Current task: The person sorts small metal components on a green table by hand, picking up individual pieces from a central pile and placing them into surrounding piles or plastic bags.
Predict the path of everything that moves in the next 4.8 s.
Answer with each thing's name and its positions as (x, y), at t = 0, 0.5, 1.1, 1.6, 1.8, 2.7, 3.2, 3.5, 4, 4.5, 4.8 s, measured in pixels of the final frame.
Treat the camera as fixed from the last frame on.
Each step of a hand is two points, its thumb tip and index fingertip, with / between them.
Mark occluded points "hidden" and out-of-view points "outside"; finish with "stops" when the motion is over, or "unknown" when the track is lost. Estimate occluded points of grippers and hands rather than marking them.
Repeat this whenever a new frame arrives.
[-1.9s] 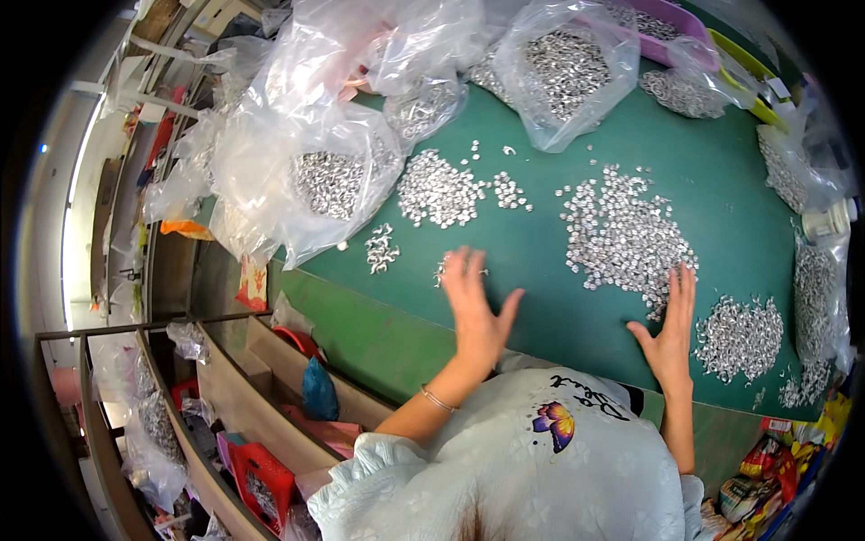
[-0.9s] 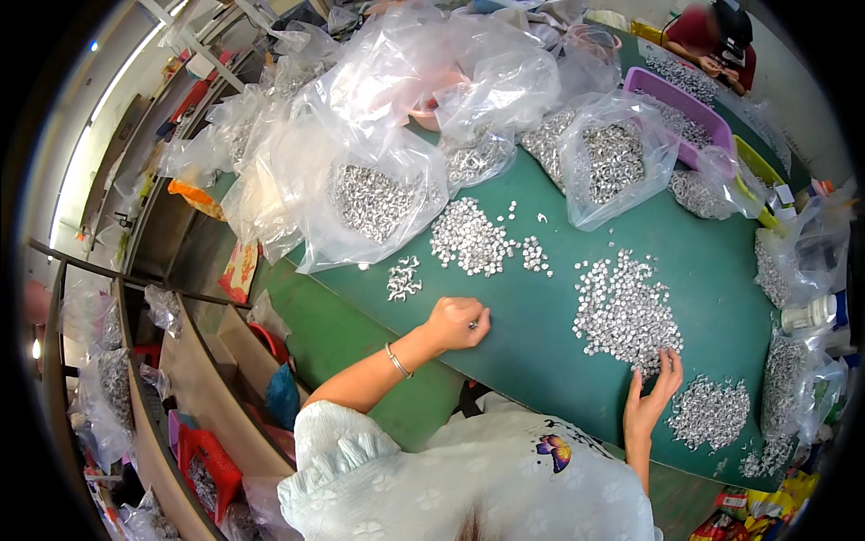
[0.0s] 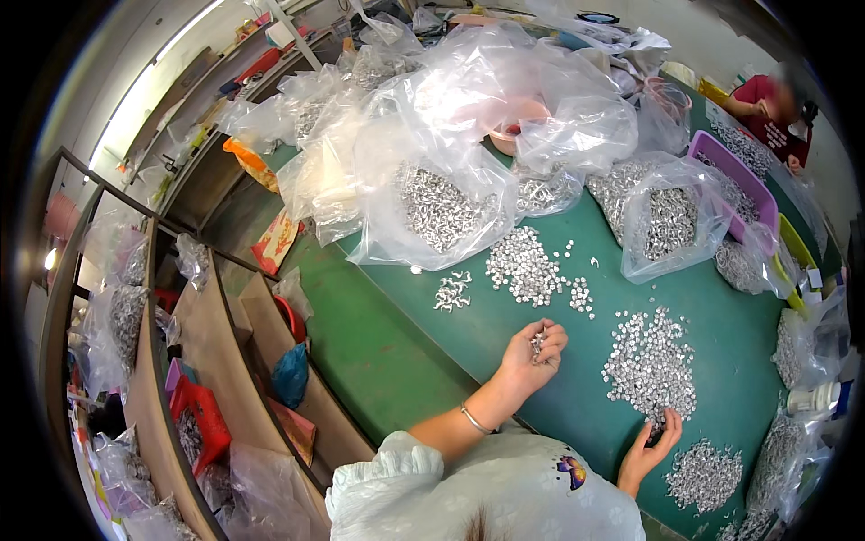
small bunch of silver metal pieces: (538, 344) (607, 301) hidden hidden hidden hidden hidden hidden hidden hidden hidden
left hand: (545, 321)/(544, 326) (610, 277)/(624, 275) (650, 286)/(660, 270) (628, 375)/(638, 343) (623, 376)/(636, 345) (646, 312)/(665, 305) (649, 328)/(660, 327) (648, 324)/(650, 322) (648, 327)/(651, 320) (639, 322)/(643, 319) (639, 322)/(643, 317)
right hand: (653, 426)/(667, 411) (652, 427)/(665, 415) (653, 423)/(675, 412) (654, 387)/(677, 374) (647, 383)/(668, 369) (666, 333)/(672, 333) (689, 332)/(687, 330) (697, 339)/(693, 335) (691, 341)/(687, 337) (687, 347)/(684, 342) (665, 315)/(671, 313)

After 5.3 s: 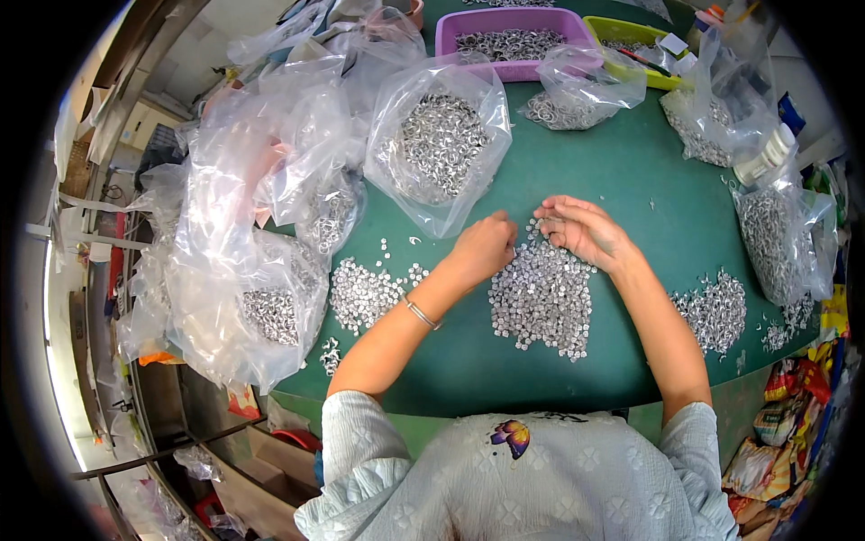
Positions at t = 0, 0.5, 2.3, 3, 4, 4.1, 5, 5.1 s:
bunch of curved metal scraps: (330, 356) (330, 356) (330, 361) (340, 357) hidden hidden (689, 329) (721, 340)
heap of small silver discs: (541, 296) (552, 311) (538, 277) stops
left hand: (505, 246)/(508, 240) (534, 251)/(541, 227) (356, 371)/(352, 368) (365, 347)/(339, 335) (377, 398)/(366, 380) (382, 396)/(373, 375) (711, 339)/(726, 294) (721, 333)/(738, 294)
right hand: (558, 204)/(547, 206) (549, 225)/(532, 227) (571, 322)/(565, 313) (479, 366)/(466, 358) (365, 417)/(359, 412) (365, 423)/(357, 419) (699, 298)/(690, 292) (731, 304)/(723, 306)

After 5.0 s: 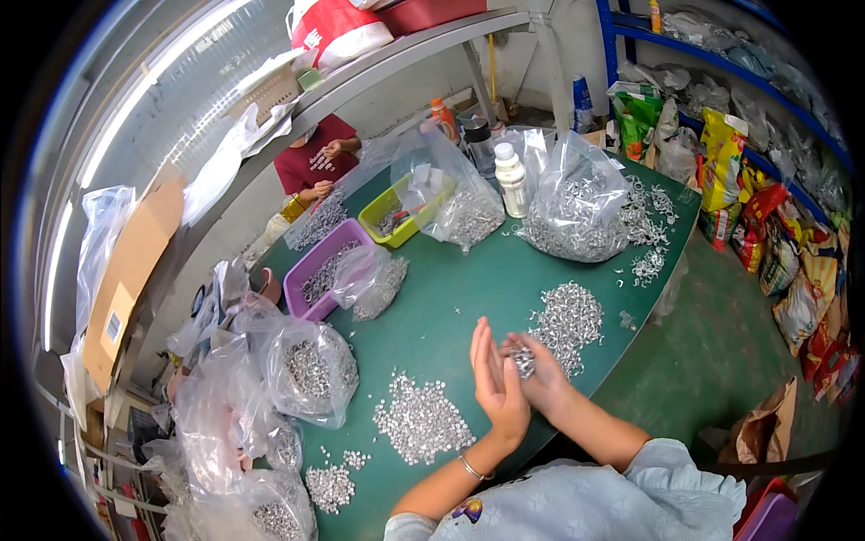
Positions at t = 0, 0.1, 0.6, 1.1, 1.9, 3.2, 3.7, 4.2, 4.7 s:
bunch of curved metal scraps: (522, 361) (555, 342) (594, 174) hidden hidden hidden hidden hidden hidden
heap of small silver discs: (420, 419) (420, 419) (420, 419) (420, 419) (420, 419) (432, 419) (435, 407) (434, 420) (436, 424)
left hand: (507, 360)/(484, 327) (508, 349)/(488, 319) (552, 214)/(539, 218) (551, 212)/(553, 214) (547, 240)/(542, 232) (402, 401)/(399, 390) (400, 404)/(392, 393) (414, 416)/(403, 401) (419, 413)/(406, 391)
right hand: (522, 333)/(510, 338) (551, 308)/(545, 317) (577, 149)/(578, 156) (575, 227)/(582, 222) (572, 182)/(584, 180) (421, 405)/(412, 385) (398, 378)/(392, 363) (444, 419)/(421, 399) (446, 432)/(416, 391)

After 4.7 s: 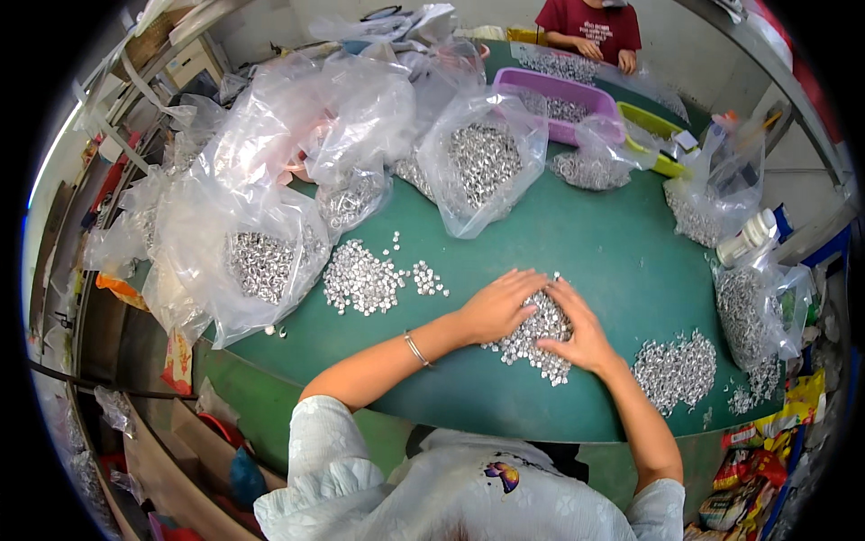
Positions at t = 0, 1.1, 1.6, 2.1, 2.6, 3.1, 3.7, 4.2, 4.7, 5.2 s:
heap of small silver discs: (539, 329) (533, 293) (543, 308) (537, 302) (537, 313) (546, 306) (711, 171) (717, 196) (558, 325) (532, 330)
left hand: (531, 302)/(540, 271) (545, 290)/(534, 270) (537, 279)/(538, 265) (519, 276)/(533, 262) (505, 280)/(533, 271) (511, 272)/(541, 263) (682, 136)/(699, 143) (720, 156)/(722, 163) (645, 167)/(652, 166) (517, 266)/(537, 255)
right hand: (536, 344)/(552, 282) (553, 282)/(544, 269) (559, 282)/(549, 270) (568, 285)/(557, 272) (574, 295)/(561, 279) (592, 292)/(575, 272) (721, 176)/(718, 161) (738, 184)/(727, 171) (645, 226)/(634, 207) (541, 288)/(545, 281)

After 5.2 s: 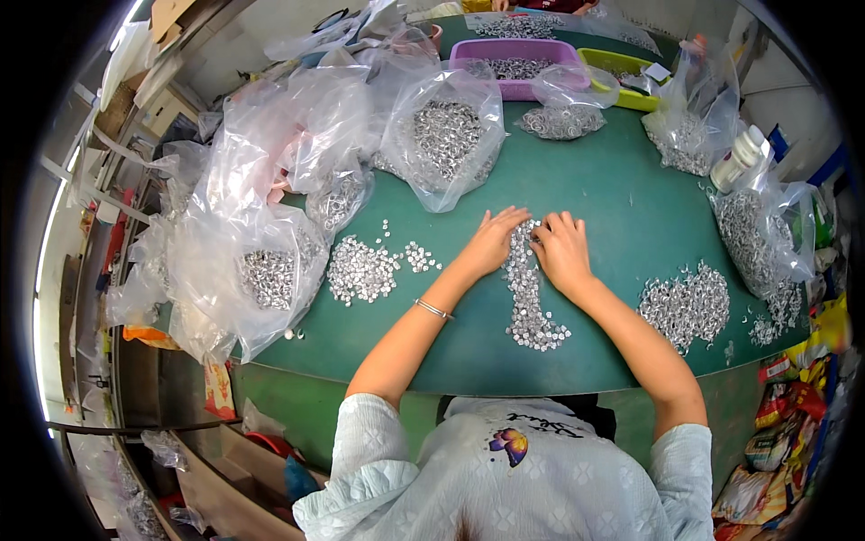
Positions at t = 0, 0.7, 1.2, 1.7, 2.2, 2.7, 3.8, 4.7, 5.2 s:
heap of small silver discs: (527, 288) (526, 286) (526, 286) (529, 289) (523, 292) (528, 296) (524, 287) (578, 239) (708, 95)
left hand: (507, 229)/(525, 215) (515, 234)/(529, 219) (526, 260)/(541, 249) (527, 266)/(542, 247) (507, 261)/(521, 239) (511, 306)/(519, 274) (530, 288)/(522, 265) (550, 219)/(559, 215) (695, 77)/(698, 81)
right hand: (534, 246)/(537, 239) (551, 243)/(551, 241) (553, 55)/(551, 51) (543, 234)/(537, 217) (547, 257)/(537, 238) (560, 274)/(550, 261) (548, 276)/(531, 265) (592, 230)/(573, 218) (715, 100)/(705, 90)

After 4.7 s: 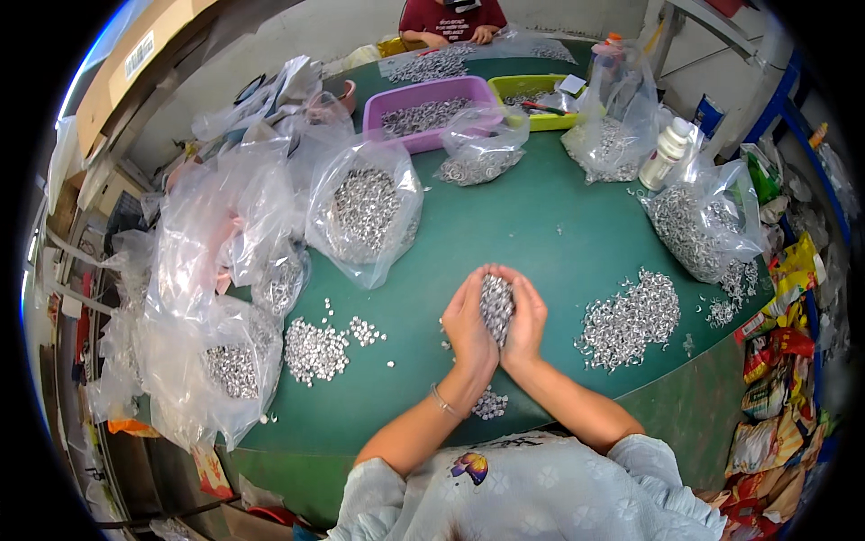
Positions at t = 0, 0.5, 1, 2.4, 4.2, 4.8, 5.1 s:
heap of small silver discs: (496, 306) (621, 105) hidden hidden hidden hidden hidden
open clear bag of metal parts: (364, 207) (364, 207) (364, 207) (368, 208) (322, 203) (352, 195) (382, 167)
left hand: (476, 274)/(486, 266) (607, 85)/(611, 87) (626, 119)/(625, 110) (338, 203)/(338, 201) (346, 171)/(344, 163) (336, 188)/(333, 186) (382, 152)/(369, 140)
right hand: (519, 275)/(499, 267) (631, 102)/(620, 94) (623, 97)/(608, 98) (425, 213)/(422, 207) (340, 197)/(340, 179) (361, 235)/(371, 163) (372, 198)/(368, 168)

